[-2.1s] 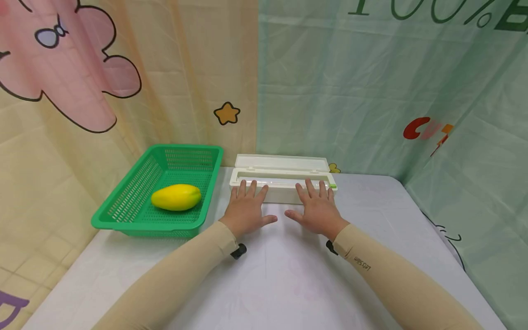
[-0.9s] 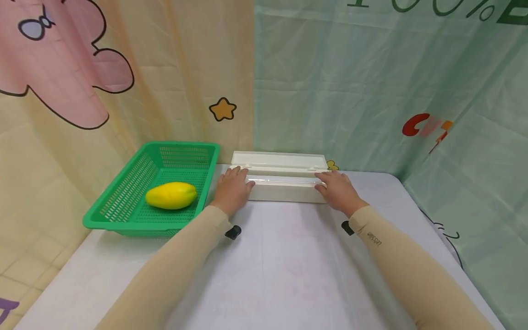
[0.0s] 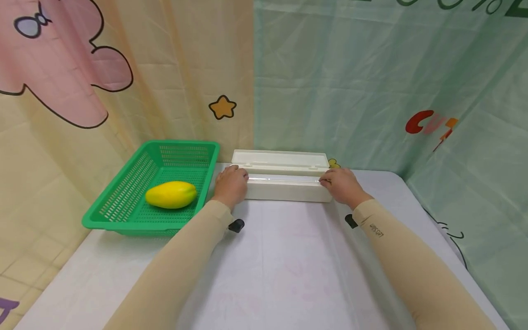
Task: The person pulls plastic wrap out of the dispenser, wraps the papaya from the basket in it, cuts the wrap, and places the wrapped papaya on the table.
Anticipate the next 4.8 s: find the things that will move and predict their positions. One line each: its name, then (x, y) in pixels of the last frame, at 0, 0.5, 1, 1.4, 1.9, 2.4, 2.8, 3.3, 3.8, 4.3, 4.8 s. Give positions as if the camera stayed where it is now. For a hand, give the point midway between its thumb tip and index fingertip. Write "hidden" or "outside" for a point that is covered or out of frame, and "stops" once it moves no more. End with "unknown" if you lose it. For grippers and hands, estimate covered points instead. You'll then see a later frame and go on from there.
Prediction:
right hand: (320, 183) (320, 181) (320, 179) (320, 176) (320, 174) (320, 178) (321, 176) (323, 175) (325, 173) stops

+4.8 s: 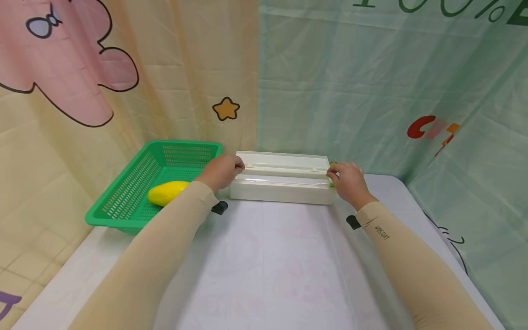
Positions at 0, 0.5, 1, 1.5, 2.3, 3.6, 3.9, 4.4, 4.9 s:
left hand: (240, 171) (238, 168) (237, 166) (237, 165) (235, 160) (233, 153) (233, 155) (230, 156) (227, 152)
right hand: (328, 175) (328, 175) (328, 175) (329, 173) (332, 167) (340, 160) (342, 161) (346, 160) (351, 156)

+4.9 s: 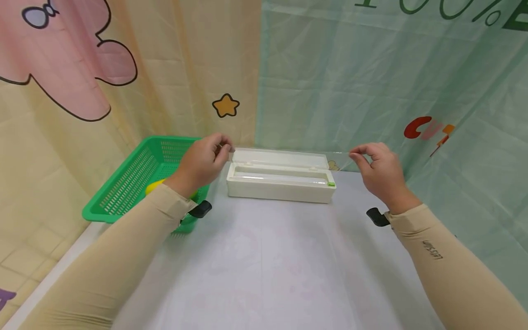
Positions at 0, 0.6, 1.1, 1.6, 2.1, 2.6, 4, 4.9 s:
clear plastic wrap sheet: (287, 165) (289, 162) (291, 159) (292, 159) (289, 173) (288, 192) (281, 224) (281, 226)
left hand: (227, 148) (224, 141) (221, 137) (218, 136) (217, 160) (223, 195) (239, 247) (228, 273)
right hand: (350, 154) (358, 151) (365, 148) (373, 149) (372, 173) (365, 205) (327, 258) (325, 275)

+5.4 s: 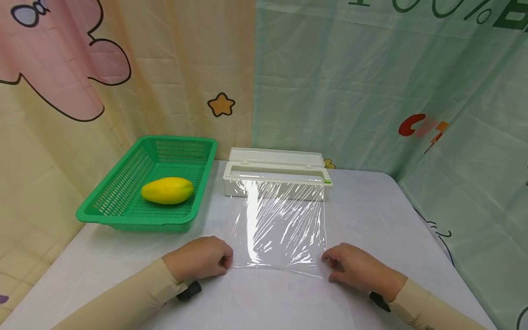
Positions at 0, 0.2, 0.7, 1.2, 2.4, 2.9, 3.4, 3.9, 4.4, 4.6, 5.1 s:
left hand: (220, 274) (219, 271) (214, 276) (215, 279) (218, 227) (187, 177) (175, 173) (169, 175) (166, 182) (164, 188) (165, 188)

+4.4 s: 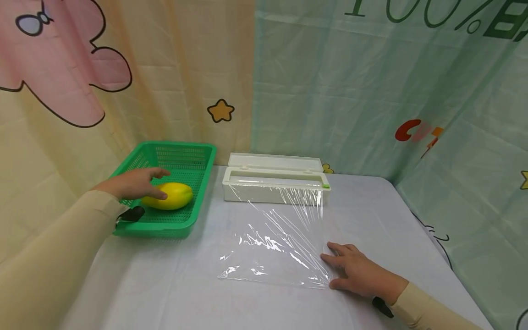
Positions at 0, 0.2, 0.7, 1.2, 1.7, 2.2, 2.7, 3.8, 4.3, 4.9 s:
yellow papaya: (168, 196) (169, 196) (174, 192) (174, 188) (179, 168) (209, 175) (240, 190) (281, 228) (280, 234) (279, 234)
left hand: (166, 187) (163, 194) (165, 193) (166, 189) (173, 169) (204, 176) (236, 193) (276, 229) (276, 234) (275, 234)

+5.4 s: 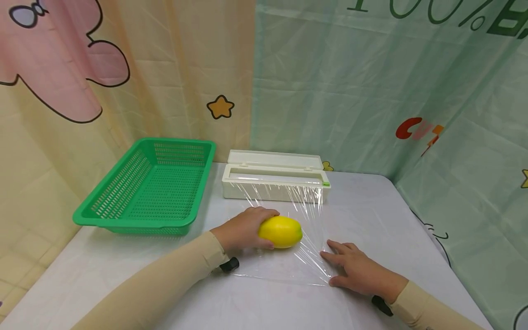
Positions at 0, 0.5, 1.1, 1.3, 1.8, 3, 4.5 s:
clear plastic wrap sheet: (275, 234) (275, 234) (275, 234) (275, 234) (275, 234) (276, 233) (276, 214)
left hand: (275, 232) (274, 232) (268, 232) (260, 230) (226, 252) (215, 270) (223, 235)

